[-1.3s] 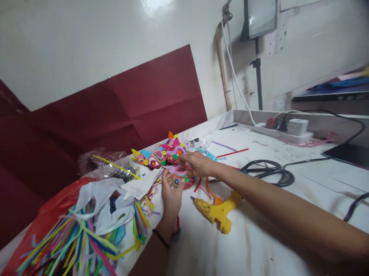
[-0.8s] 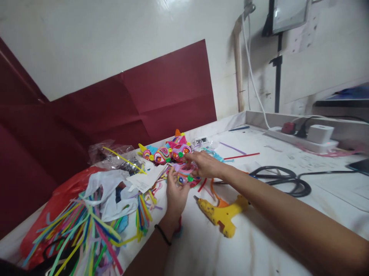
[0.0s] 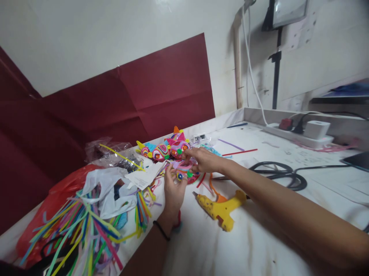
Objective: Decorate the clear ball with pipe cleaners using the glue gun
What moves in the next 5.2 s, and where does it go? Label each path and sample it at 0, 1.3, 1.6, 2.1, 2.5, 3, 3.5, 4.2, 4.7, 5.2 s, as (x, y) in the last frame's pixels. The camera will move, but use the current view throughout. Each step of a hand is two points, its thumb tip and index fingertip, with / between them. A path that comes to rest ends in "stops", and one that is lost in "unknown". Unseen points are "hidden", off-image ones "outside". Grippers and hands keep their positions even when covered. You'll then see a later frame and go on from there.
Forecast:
left hand: (184, 176)/(172, 164) (187, 179)/(175, 165) (186, 179)/(176, 165) (185, 178)/(184, 166) (185, 178)/(185, 167) (185, 178)/(185, 167) (185, 178)/(184, 167) (184, 177)/(182, 166) (166, 174)/(166, 169) (165, 171)/(167, 173)

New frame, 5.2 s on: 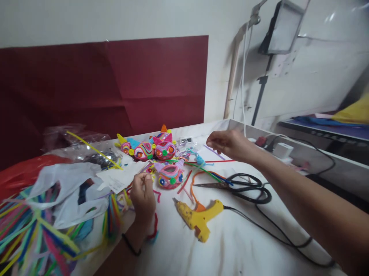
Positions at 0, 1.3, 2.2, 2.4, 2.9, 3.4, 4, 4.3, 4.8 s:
short red pipe cleaner: (185, 182) (189, 177) (175, 155) hidden hidden hidden (171, 159) (170, 160) (169, 164)
left hand: (147, 176)/(149, 177) (151, 171)/(155, 179) (166, 160)/(165, 165) (168, 167)/(169, 172) (175, 174)/(177, 182) (170, 169)/(170, 175) (167, 164)/(170, 168) (167, 165)/(171, 167) (158, 166)/(165, 165)
right hand: (209, 145)/(209, 149) (197, 169)/(199, 175) (180, 157)/(179, 163) (179, 165)/(181, 171) (180, 172)/(179, 181) (181, 170)/(182, 174) (178, 165)/(180, 166) (175, 165)/(179, 166) (178, 167)/(179, 170)

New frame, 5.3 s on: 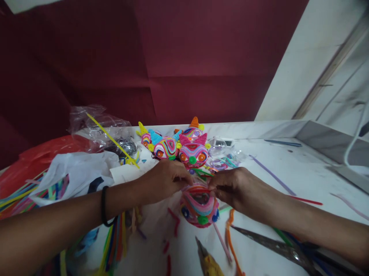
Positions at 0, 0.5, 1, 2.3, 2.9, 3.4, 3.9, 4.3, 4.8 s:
short red pipe cleaner: (200, 189) (201, 189) (200, 189) (203, 189) (202, 190) (202, 191) (202, 192) (204, 192) (209, 193)
left hand: (187, 184)/(194, 187) (185, 186)/(190, 194) (183, 189)/(194, 196) (183, 192)/(193, 199) (184, 193)/(192, 201) (187, 195)/(191, 202) (190, 194)/(189, 198) (192, 189)/(191, 195) (198, 191)/(194, 194)
right hand: (218, 193)/(213, 201) (217, 193)/(215, 204) (215, 192)/(212, 202) (219, 195)/(217, 199) (216, 198)/(213, 197) (217, 196)/(214, 198) (217, 198)/(213, 199) (215, 198)/(211, 197) (215, 197)/(214, 193)

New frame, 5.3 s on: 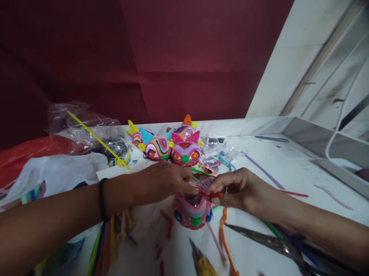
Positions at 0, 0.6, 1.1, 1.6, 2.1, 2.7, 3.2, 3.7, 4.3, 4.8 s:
short red pipe cleaner: (208, 195) (207, 189) (199, 188) (194, 195) (193, 196) (194, 198) (195, 197) (197, 198) (203, 199) (204, 198)
left hand: (192, 192)/(187, 195) (191, 192)/(188, 195) (190, 191)/(191, 197) (185, 192)/(194, 197) (187, 194)/(194, 199) (188, 195)/(196, 200) (193, 199)/(196, 203) (195, 207)/(197, 203) stops
right hand: (209, 205)/(209, 201) (207, 190)/(211, 206) (200, 191)/(202, 198) (198, 197)/(203, 199) (197, 202)/(202, 200) (201, 209)/(205, 202) (200, 208)/(207, 201) (201, 210)/(207, 203) (215, 197)/(210, 203) (224, 206)/(209, 212)

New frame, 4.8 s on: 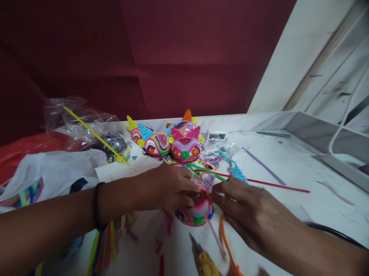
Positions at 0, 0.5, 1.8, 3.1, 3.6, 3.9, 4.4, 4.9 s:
clear ball decorated with pink pipe cleaners: (196, 207) (196, 207) (196, 207) (196, 207) (192, 206) (191, 205) (195, 203) (204, 211)
short red pipe cleaner: (204, 195) (202, 198) (194, 188) (245, 226) (217, 203) hidden hidden hidden
left hand: (195, 205)/(194, 200) (194, 207)/(195, 202) (179, 192)/(181, 193) (166, 203)/(163, 206) (201, 226)/(184, 206) (198, 217)/(188, 201) (202, 227)/(178, 188) (195, 220)/(180, 191)
right hand: (224, 203)/(209, 209) (221, 206)/(208, 211) (208, 207)/(206, 217) (263, 231)/(240, 231) (210, 211)/(209, 196) (202, 216)/(207, 210) (209, 224)/(209, 197) (219, 227)/(216, 197)

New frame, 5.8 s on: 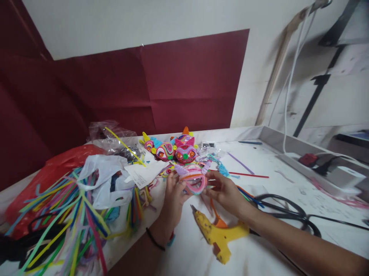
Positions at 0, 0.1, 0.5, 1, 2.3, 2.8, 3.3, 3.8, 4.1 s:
clear ball decorated with pink pipe cleaners: (194, 182) (194, 183) (194, 183) (193, 181) (188, 179) (187, 180) stops
yellow glue gun: (219, 235) (219, 235) (219, 235) (219, 235) (219, 233) (216, 237) (234, 235) (224, 223) (217, 220)
left hand: (187, 180)/(179, 170) (187, 180)/(181, 170) (186, 181)/(187, 174) (193, 188)/(181, 171) (180, 179)/(178, 175) (179, 179)/(181, 176) (180, 180)/(179, 174) (177, 179)/(179, 175) (180, 180)/(179, 173)
right hand: (204, 191)/(203, 180) (204, 191)/(203, 179) (203, 191)/(204, 178) (201, 191)/(205, 180) (239, 239)/(224, 233) (233, 245)/(209, 221) (254, 243)/(230, 219) (237, 238)/(220, 205) (231, 234)/(216, 204)

